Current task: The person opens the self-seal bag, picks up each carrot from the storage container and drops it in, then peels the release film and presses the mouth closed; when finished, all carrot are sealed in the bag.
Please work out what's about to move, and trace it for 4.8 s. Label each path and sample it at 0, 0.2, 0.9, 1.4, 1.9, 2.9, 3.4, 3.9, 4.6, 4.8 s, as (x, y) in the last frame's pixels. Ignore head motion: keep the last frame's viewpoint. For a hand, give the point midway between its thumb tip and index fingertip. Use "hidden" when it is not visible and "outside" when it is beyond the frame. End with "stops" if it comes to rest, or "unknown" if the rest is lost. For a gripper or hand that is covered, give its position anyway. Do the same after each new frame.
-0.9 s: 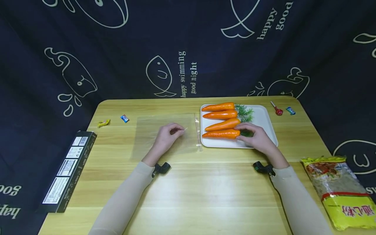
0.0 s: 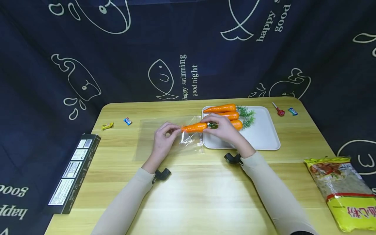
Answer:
orange carrot with green leaves: (195, 127) (186, 130) (167, 137) (168, 143) stops
orange carrot with green leaves: (231, 125) (231, 125) (231, 125) (231, 125) (228, 127) (220, 122) (188, 127) (170, 134) stops
right hand: (205, 127) (195, 129) (179, 133) (221, 119) (245, 121) (235, 121) (201, 124) (182, 130) (193, 124) (203, 129)

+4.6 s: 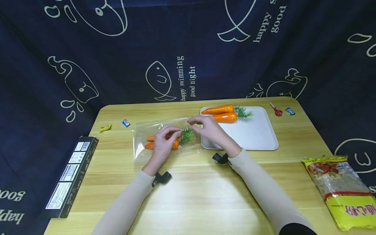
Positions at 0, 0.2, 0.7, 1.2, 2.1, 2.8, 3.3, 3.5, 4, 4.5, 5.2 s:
orange carrot with green leaves: (164, 145) (164, 145) (164, 145) (164, 145) (168, 142) (203, 144) (217, 164) (218, 160) (217, 157) (212, 155) (212, 159)
orange carrot with green leaves: (165, 136) (165, 136) (165, 136) (165, 136) (168, 131) (188, 134) (205, 161) (204, 158) (205, 154) (201, 155) (202, 156)
clear self-seal plastic bag: (166, 140) (166, 141) (166, 141) (167, 141) (168, 137) (191, 124) (204, 145) (205, 143) (207, 140) (204, 142) (203, 144)
left hand: (183, 131) (183, 131) (184, 132) (181, 115) (186, 109) (163, 95) (181, 116) (179, 108) (187, 108) (194, 111) (197, 115)
right hand: (191, 125) (201, 130) (189, 146) (188, 150) (189, 147) (232, 110) (233, 115) (233, 113) (237, 111) (206, 111) (199, 113)

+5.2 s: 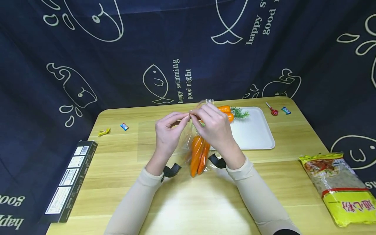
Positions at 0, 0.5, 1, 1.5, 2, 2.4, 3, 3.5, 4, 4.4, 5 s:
orange carrot with green leaves: (203, 155) (204, 155) (204, 154) (205, 155) (205, 154) (201, 152) (196, 155) (193, 154) (193, 153) (193, 155) (197, 153)
orange carrot with green leaves: (196, 155) (196, 155) (196, 155) (197, 155) (196, 154) (193, 153) (189, 155) (185, 154) (185, 154) (185, 155) (188, 152)
clear self-seal plastic bag: (199, 144) (199, 144) (198, 143) (196, 141) (195, 140) (191, 139) (188, 140) (186, 139) (186, 139) (187, 140) (189, 139)
thin release film strip: hidden hidden (198, 116) (206, 106) (232, 100) (238, 104) (257, 115) (260, 136) stops
left hand: (192, 116) (195, 119) (194, 118) (181, 111) (175, 110) (170, 109) (169, 111) (171, 111) (172, 111) (173, 112) (167, 110)
right hand: (194, 114) (201, 115) (205, 114) (220, 104) (248, 96) (269, 95) (276, 110) (275, 123) (282, 113) (232, 99) (211, 112)

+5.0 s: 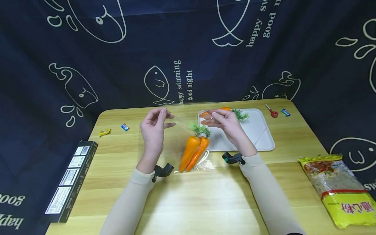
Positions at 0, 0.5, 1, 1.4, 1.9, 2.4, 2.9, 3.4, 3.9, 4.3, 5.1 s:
orange carrot with green leaves: (198, 153) (208, 154) (216, 150) (220, 145) (209, 149) (205, 149) (203, 145) (201, 146) (202, 147) (205, 150) (200, 185)
orange carrot with green leaves: (189, 152) (198, 152) (206, 148) (211, 144) (199, 147) (194, 147) (193, 143) (191, 143) (191, 145) (194, 148) (189, 182)
clear self-seal plastic bag: (190, 140) (199, 142) (203, 139) (208, 135) (201, 139) (197, 138) (195, 135) (194, 135) (195, 136) (196, 137) (191, 172)
left hand: (169, 110) (180, 113) (169, 115) (186, 113) (181, 119) (180, 117) (188, 119) (192, 117) (195, 118) (192, 118) (176, 144)
right hand: (212, 113) (224, 114) (235, 114) (239, 112) (232, 119) (226, 118) (222, 116) (209, 117) (207, 118) (213, 116) (213, 142)

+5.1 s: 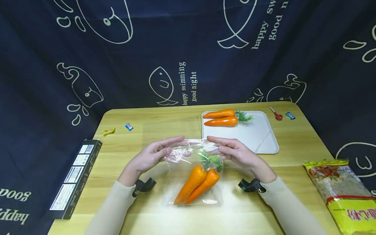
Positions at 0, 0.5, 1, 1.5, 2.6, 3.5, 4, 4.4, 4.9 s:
orange carrot with green leaves: (203, 186) (193, 202) (194, 205) stops
orange carrot with green leaves: (192, 183) (182, 199) (183, 201) stops
orange carrot with green leaves: (223, 121) (223, 121) (223, 121) (224, 121) (221, 118) (179, 130) (180, 137) stops
orange carrot with green leaves: (221, 114) (221, 114) (221, 114) (221, 114) (221, 114) (221, 114) (221, 114) (222, 124) (221, 120)
clear self-seal plastic bag: (194, 173) (188, 190) (190, 191) stops
clear self-seal plastic bag: (170, 131) (170, 131) (170, 131) (172, 139) stops
left hand: (180, 145) (175, 158) (172, 155) (195, 132) (184, 125) stops
right hand: (217, 144) (204, 156) (207, 154) (239, 116) (235, 120) (187, 129) (201, 124) (230, 125) (232, 122)

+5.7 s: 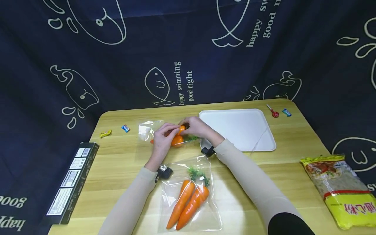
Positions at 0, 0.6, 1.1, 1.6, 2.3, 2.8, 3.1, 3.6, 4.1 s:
orange carrot with green leaves: (172, 141) (172, 141) (172, 141) (172, 141) (173, 139) (189, 131) (208, 129) (217, 141) (208, 139)
orange carrot with green leaves: (174, 133) (173, 132) (173, 132) (173, 132) (173, 131) (178, 123) (190, 122) (204, 139) (201, 138)
clear self-seal plastic bag: (168, 138) (168, 138) (168, 139) (170, 138) (170, 136) (185, 119) (194, 115) (204, 127) (203, 126)
left hand: (181, 128) (182, 129) (182, 128) (183, 115) (188, 116) (172, 92) (168, 92) (180, 103) (182, 102)
right hand: (182, 130) (194, 123) (191, 141) (191, 145) (192, 143) (207, 118) (224, 99) (229, 101) (228, 100)

